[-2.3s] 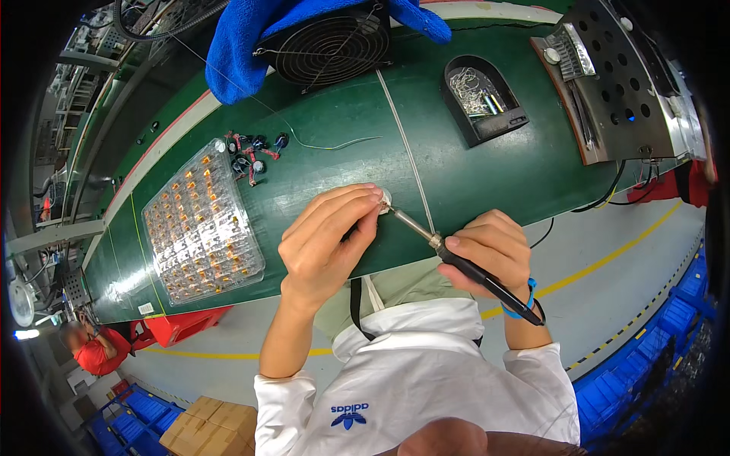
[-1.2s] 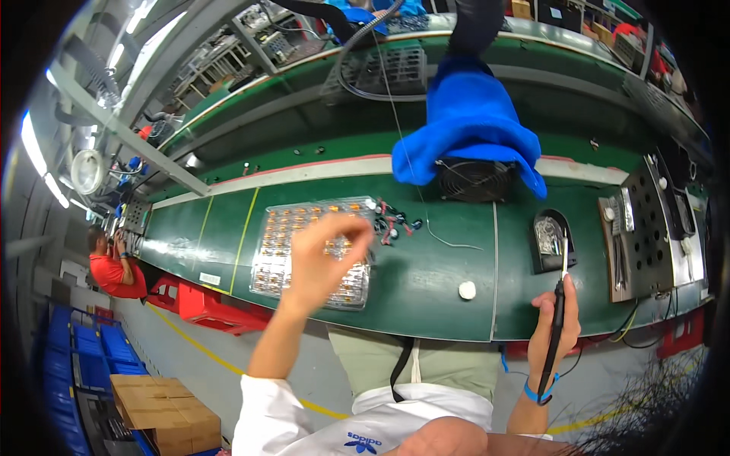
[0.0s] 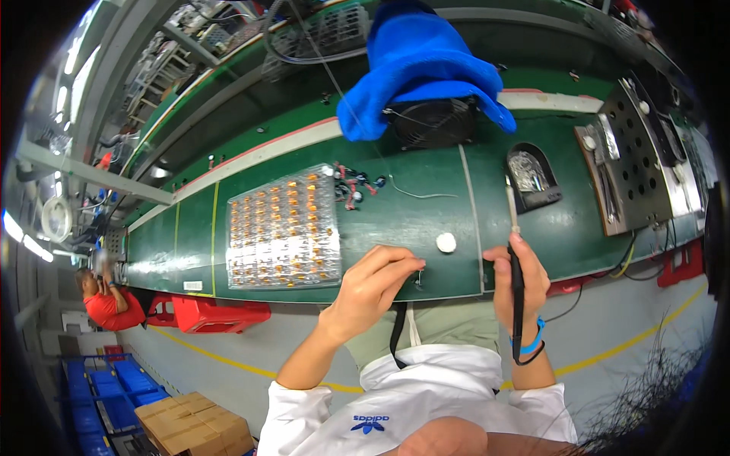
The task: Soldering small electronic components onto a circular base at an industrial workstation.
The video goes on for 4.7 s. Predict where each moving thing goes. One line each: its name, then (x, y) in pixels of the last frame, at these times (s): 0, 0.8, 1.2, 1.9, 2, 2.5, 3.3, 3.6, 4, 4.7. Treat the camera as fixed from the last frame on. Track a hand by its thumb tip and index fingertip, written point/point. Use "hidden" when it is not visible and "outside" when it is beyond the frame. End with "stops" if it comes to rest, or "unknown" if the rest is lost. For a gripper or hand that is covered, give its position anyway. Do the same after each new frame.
black-handled soldering iron: (516, 260) (476, 255) (487, 253) (365, 264) (363, 264) (361, 263) (467, 281) (471, 249) (486, 261) (503, 293)
small round part with red wires: (419, 277) (439, 246) (451, 248) (445, 245) stops
tiny orange component: hidden hidden hidden hidden hidden hidden (323, 224) (396, 253) (440, 273) (439, 238)
left hand: (408, 269)/(418, 262) (433, 242)/(436, 211) (368, 257)/(366, 240) (234, 268)/(232, 262) (226, 273)/(226, 266) (225, 270)/(227, 265) (323, 234)/(324, 219) (385, 259)/(386, 249) (429, 280)/(436, 270) (433, 243)/(438, 233)
right hand: (500, 257)/(510, 231) (465, 261)/(455, 250) (475, 259)/(461, 243) (357, 283)/(339, 261) (351, 284)/(335, 260) (346, 280)/(333, 250) (432, 293)/(441, 274) (423, 280)/(449, 237) (446, 275)/(467, 237) (485, 294)/(499, 273)

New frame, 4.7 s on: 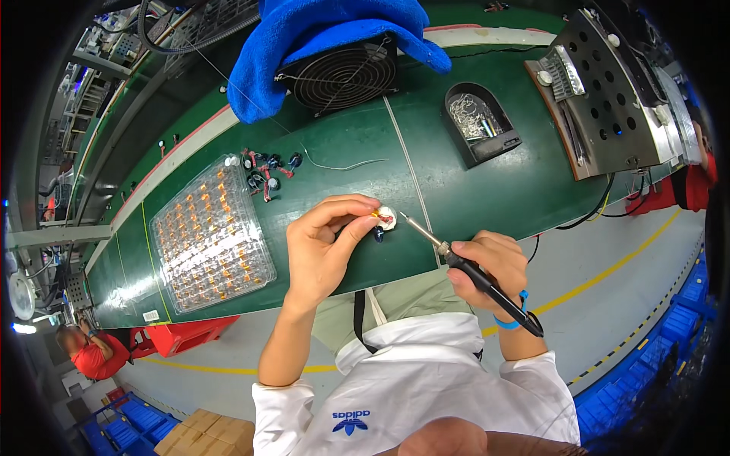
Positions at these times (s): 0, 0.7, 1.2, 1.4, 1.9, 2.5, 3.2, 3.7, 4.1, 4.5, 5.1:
black-handled soldering iron: (464, 266) (459, 269) (462, 268) (460, 270) (460, 271) (459, 271) (460, 273) (470, 255) (510, 198) (472, 202) (490, 211)
small round part with red wires: (383, 225) (384, 224) (384, 224) (385, 224) (385, 224) (384, 224) (384, 225) (380, 221) (266, 141) (213, 107) hidden
left hand: (370, 220)/(373, 208) (374, 223)/(374, 209) (374, 223)/(374, 208) (374, 223)/(374, 208) (376, 222)/(376, 209) (376, 223)/(376, 210) (380, 226)/(376, 212) (376, 220)/(372, 210) (250, 200)/(242, 187) (211, 114)/(206, 117) (304, 230)/(304, 224)
right hand: (443, 271)/(455, 243) (435, 273)/(447, 248) (444, 276)/(454, 249) (438, 274)/(448, 249) (440, 276)/(450, 250) (438, 276)/(448, 251) (437, 279)/(447, 254) (452, 269)/(468, 237) (492, 200)/(503, 165) (454, 210)/(459, 179) (469, 208)/(478, 178)

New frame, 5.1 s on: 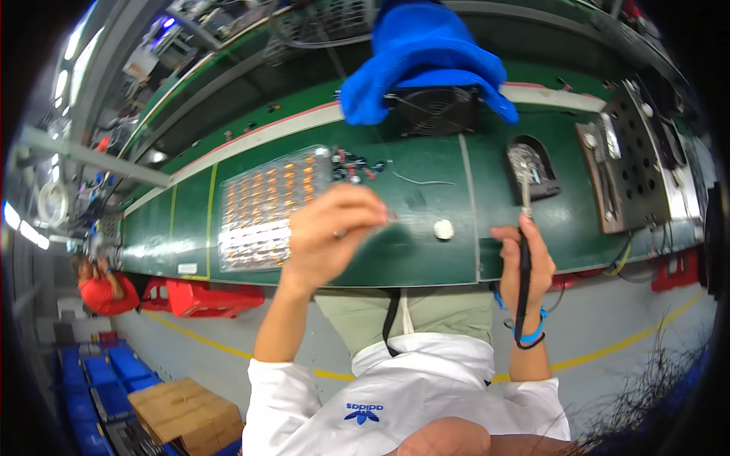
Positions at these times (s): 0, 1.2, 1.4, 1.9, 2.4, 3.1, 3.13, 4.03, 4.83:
black-handled soldering iron: (525, 242) (470, 252) (480, 251) (488, 248) (498, 250) (492, 288) stops
small round part with red wires: (390, 217) (435, 240) (442, 236) stops
tiny orange component: hidden hidden hidden (279, 253) (345, 258) (433, 225) (433, 226) stops
left hand: (378, 222)/(382, 214) (427, 227)/(430, 220) (428, 238)/(431, 221) (280, 270)/(280, 257) (342, 265)/(339, 257) (431, 232)/(437, 216) (432, 232)/(438, 216) (428, 236)/(436, 219) (428, 238)/(435, 216)
right hand: (509, 237)/(520, 212) (451, 258)/(448, 237) (458, 259)/(450, 237) (465, 252)/(468, 233) (470, 253)/(474, 228) (480, 283)/(489, 266) (478, 283)/(487, 266) (476, 286)/(485, 269) (472, 288)/(481, 270)

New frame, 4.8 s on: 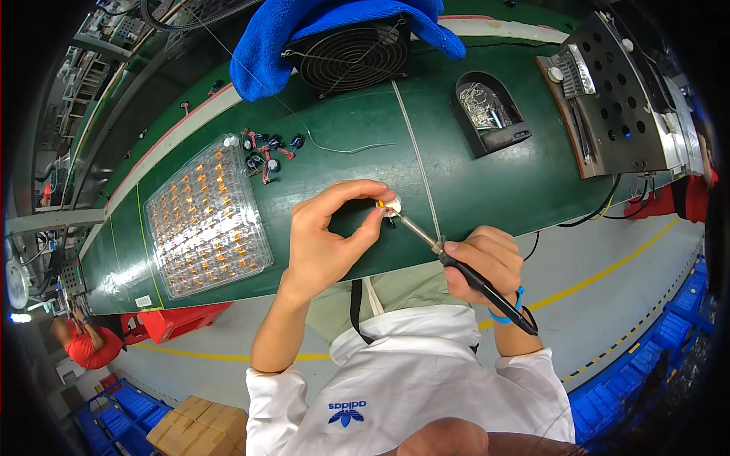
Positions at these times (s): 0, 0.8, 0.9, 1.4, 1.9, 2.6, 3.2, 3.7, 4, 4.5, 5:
black-handled soldering iron: (461, 268) (458, 273) (458, 273) (485, 239) (510, 192) (505, 200) (288, 234) (331, 249) (525, 204) (516, 183) (513, 194)
clear plastic tray lid: (208, 220) (208, 220) (208, 220) (208, 220) (208, 220) (208, 220) (210, 215) (119, 228) hidden hidden hidden
small round part with red wires: (391, 211) (391, 212) (391, 212) (382, 212) (181, 139) hidden hidden hidden hidden hidden hidden
right hand: (440, 264)/(447, 244) (435, 269)/(443, 250) (435, 269)/(443, 250) (462, 244)/(479, 213) (489, 195)/(489, 171) (476, 205)/(473, 192) (281, 263)/(268, 245) (289, 267)/(293, 261) (466, 195)/(504, 202) (484, 181)/(504, 181) (485, 191)/(505, 189)

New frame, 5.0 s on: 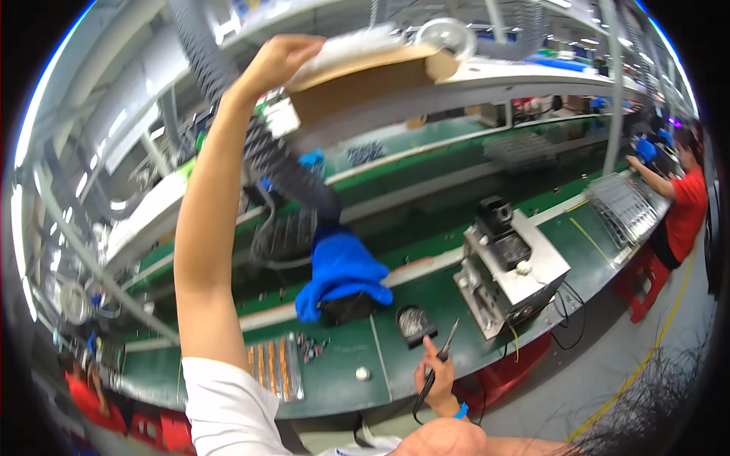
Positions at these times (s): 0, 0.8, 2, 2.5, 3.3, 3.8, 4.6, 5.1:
black-handled soldering iron: (438, 361) (444, 375) (395, 367) (396, 367) (391, 378) (394, 379) (398, 375) (405, 393)
small round part with red wires: hidden hidden (320, 346) (359, 368) (363, 370) stops
tiny orange component: hidden hidden hidden hidden hidden hidden (318, 359) (359, 361)
left hand: (321, 49)/(321, 43) (263, 295)/(259, 284) (314, 353)/(314, 348) (353, 372)/(350, 367) (360, 387)/(361, 378) (294, 379)/(296, 371) (317, 363)/(313, 349) (359, 365)/(357, 352)
right hand: (423, 363)/(429, 359) (433, 368)/(432, 361) (389, 372)/(389, 354) (388, 369)/(382, 364) (384, 381)/(377, 377) (385, 381)/(377, 376) (388, 380)/(383, 373) (393, 398)/(403, 382)

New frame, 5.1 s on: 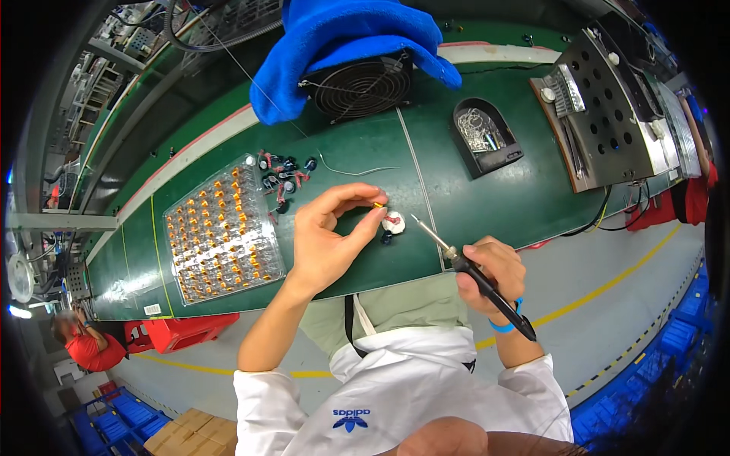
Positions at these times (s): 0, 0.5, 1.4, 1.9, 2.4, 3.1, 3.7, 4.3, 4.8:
black-handled soldering iron: (471, 271) (459, 273) (467, 272) (462, 272) (462, 275) (512, 204) (462, 211) (468, 222) (440, 248)
small round part with red wires: (390, 227) (390, 227) (394, 227) (394, 226) (396, 230) (392, 227) (210, 124) hidden hidden
small round part with red wires: hidden hidden hidden hidden hidden hidden hidden (314, 199) (391, 222)
tiny orange component: (379, 205) (386, 215) (386, 218) (386, 218) (388, 221) hidden hidden hidden hidden
left hand: (379, 213)/(375, 187) (387, 224)/(386, 199) (387, 226)/(388, 200) (386, 226)/(387, 200) (387, 228)/(388, 202) (383, 226)/(390, 217) (207, 113)/(202, 106) (299, 204)/(298, 194) (379, 237)/(381, 230)
right hand: (453, 282)/(464, 248) (438, 273)/(451, 252) (445, 274)/(460, 253) (440, 274)/(455, 254) (440, 277)/(455, 256) (498, 201)/(505, 178) (443, 218)/(447, 189) (445, 225)/(444, 211) (420, 245)/(420, 245)

